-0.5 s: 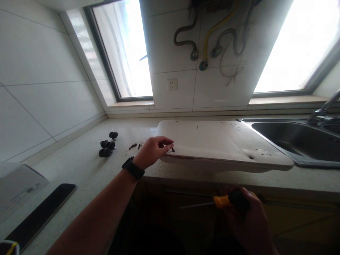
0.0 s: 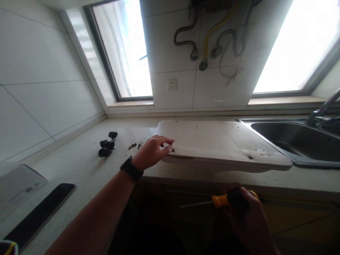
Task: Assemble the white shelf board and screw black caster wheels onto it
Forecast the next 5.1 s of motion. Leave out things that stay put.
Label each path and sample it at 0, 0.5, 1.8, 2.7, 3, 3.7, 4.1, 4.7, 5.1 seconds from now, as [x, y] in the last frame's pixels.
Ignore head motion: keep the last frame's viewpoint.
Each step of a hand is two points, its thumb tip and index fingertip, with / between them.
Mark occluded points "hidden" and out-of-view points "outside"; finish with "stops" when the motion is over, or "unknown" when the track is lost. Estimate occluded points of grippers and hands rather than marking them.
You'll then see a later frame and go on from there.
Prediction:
yellow and black screwdriver: [220, 201] [229, 154] [175, 123] [169, 122] [174, 123] [170, 122] [176, 122] [175, 122] [172, 124]
left hand: [172, 147]/[176, 142] [163, 137]/[162, 137] [157, 143]/[159, 145] [154, 143]/[161, 145] stops
right hand: [238, 189]/[235, 189] [251, 134]/[245, 136] [171, 106]/[174, 95] [165, 106]/[157, 91] [165, 104]/[169, 100] [167, 106]/[161, 97] [167, 107]/[173, 102] [168, 107]/[172, 99] [162, 111]/[171, 106]

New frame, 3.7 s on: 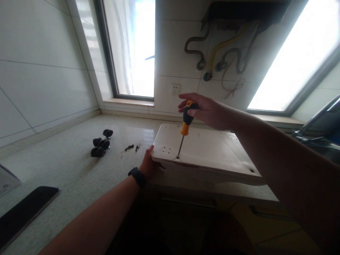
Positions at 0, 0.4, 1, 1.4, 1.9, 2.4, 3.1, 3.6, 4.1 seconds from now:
right hand: [185, 112]/[177, 101] [182, 113]/[187, 108] [183, 113]/[186, 104] [179, 116]/[186, 111] [184, 111]/[190, 113] [184, 121]/[184, 114] [187, 124]/[184, 111] [182, 118]/[203, 117] [190, 116]/[190, 114]

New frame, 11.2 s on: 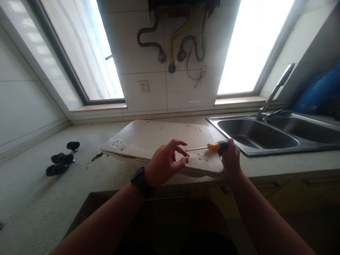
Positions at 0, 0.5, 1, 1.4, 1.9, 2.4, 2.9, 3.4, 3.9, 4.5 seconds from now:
yellow and black screwdriver: [213, 147] [213, 147] [214, 148] [214, 148] [211, 149] [196, 124] [161, 114] [168, 110] [171, 109] [172, 107]
white shelf board: [166, 142] [165, 142] [166, 142] [166, 143] [166, 143] [159, 136] [162, 125] stops
small dark screw: [187, 159] [187, 159] [171, 145] [171, 145] [171, 145] [171, 145] [171, 145] [171, 145] [171, 145] [170, 139]
left hand: [186, 160]/[186, 146] [187, 163]/[188, 150] [184, 164]/[188, 154] [181, 175]/[182, 160] [173, 169]/[178, 159] [160, 154]/[163, 146] [160, 127]/[164, 132] [163, 122]/[168, 131] [163, 119]/[167, 126] [165, 124]/[169, 129]

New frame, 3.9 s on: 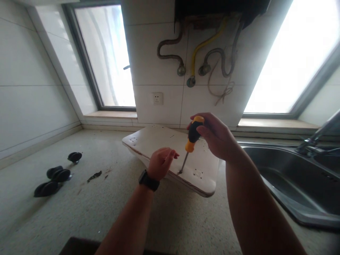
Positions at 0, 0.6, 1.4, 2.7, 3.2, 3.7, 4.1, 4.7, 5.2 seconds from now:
small dark screw: [180, 172] [181, 172] [181, 172] [183, 166] [183, 168] [186, 170] [186, 170] [187, 170] [186, 168]
left hand: [175, 150]/[179, 158] [177, 157]/[181, 163] [179, 159]/[182, 164] [187, 166]/[184, 165] [188, 168]/[186, 165] [190, 170]/[190, 164] [189, 169]/[191, 166] [191, 170]/[190, 168] [187, 167]/[190, 165]
right hand: [197, 127]/[193, 120] [199, 125]/[194, 118] [196, 129]/[187, 120] [188, 130]/[181, 117] [184, 132]/[177, 120] [180, 130]/[192, 127] [197, 136]/[191, 130] [195, 128]/[194, 129] [200, 131]/[195, 122]

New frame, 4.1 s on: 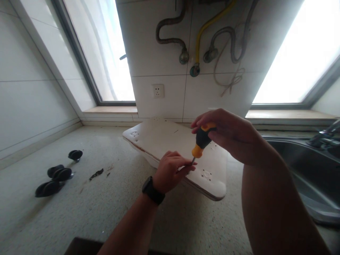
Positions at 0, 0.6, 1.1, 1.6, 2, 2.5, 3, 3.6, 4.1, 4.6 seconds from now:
yellow and black screwdriver: [198, 151] [200, 151] [198, 148] [202, 148] [203, 146] [205, 148] [201, 146] [199, 145] [197, 142] [199, 145]
left hand: [195, 168]/[197, 165] [197, 170]/[197, 167] [193, 166]/[196, 164] [192, 164]/[190, 164] [192, 164]/[190, 164] [195, 168]/[191, 165] [192, 168]/[191, 165] [190, 167]/[191, 166] [188, 162]/[190, 162] [188, 163]/[190, 164]
right hand: [208, 133]/[200, 127] [204, 123]/[202, 125] [210, 127]/[204, 116] [213, 123]/[219, 121] [216, 127]/[211, 118] [211, 118]/[219, 123] [199, 125]/[217, 123] [202, 127]/[209, 118] [195, 129]/[204, 117] [192, 131]/[212, 119]

